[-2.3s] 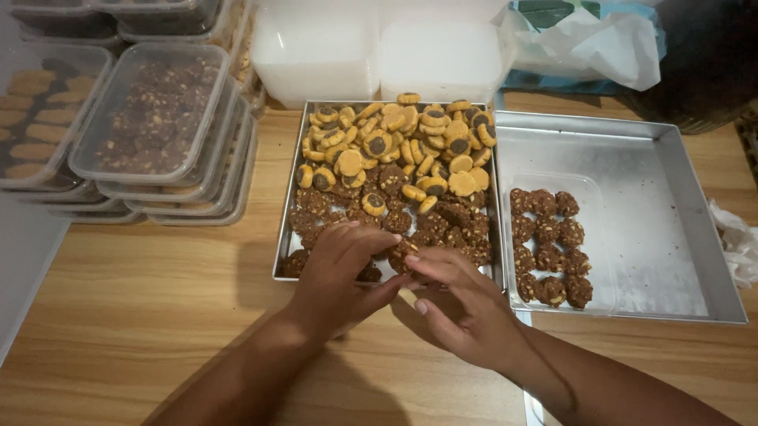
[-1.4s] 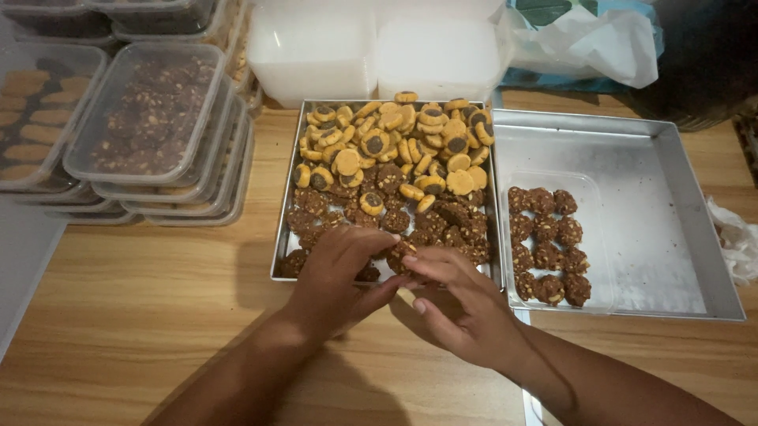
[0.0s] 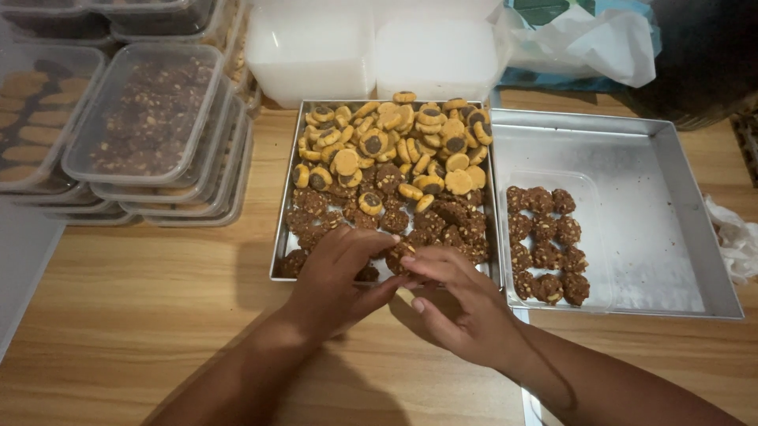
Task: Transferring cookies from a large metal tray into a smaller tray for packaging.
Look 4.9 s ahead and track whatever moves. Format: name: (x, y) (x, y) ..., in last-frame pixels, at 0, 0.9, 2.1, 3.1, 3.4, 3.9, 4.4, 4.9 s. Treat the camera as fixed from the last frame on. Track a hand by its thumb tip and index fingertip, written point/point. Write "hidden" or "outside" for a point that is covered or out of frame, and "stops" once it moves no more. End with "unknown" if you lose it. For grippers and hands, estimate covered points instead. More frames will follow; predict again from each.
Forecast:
left hand: (408, 278)/(395, 244) (406, 279)/(386, 236) (398, 274)/(384, 237) (405, 285)/(394, 270) (403, 280)/(394, 267) (400, 278)/(397, 262) (385, 263)/(395, 258) (387, 259)/(391, 247)
right hand: (417, 301)/(405, 262) (416, 301)/(408, 258) (417, 300)/(410, 251) (419, 296)/(423, 238) (413, 306)/(405, 251) (408, 312)/(405, 256) (409, 312)/(402, 261) (410, 307)/(411, 247)

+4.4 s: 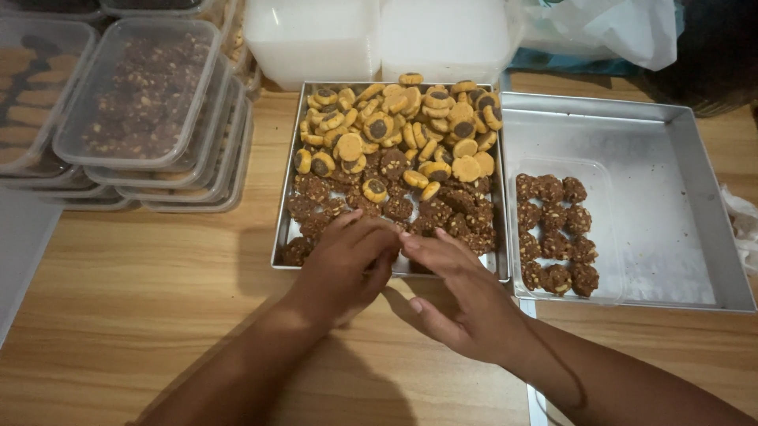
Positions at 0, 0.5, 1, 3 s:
left hand: (390, 251)/(400, 246) (392, 248)/(396, 235) (402, 270)/(397, 243) (401, 268)/(401, 238)
right hand: (414, 302)/(408, 250) (416, 297)/(418, 235) (423, 292)/(439, 222) outside

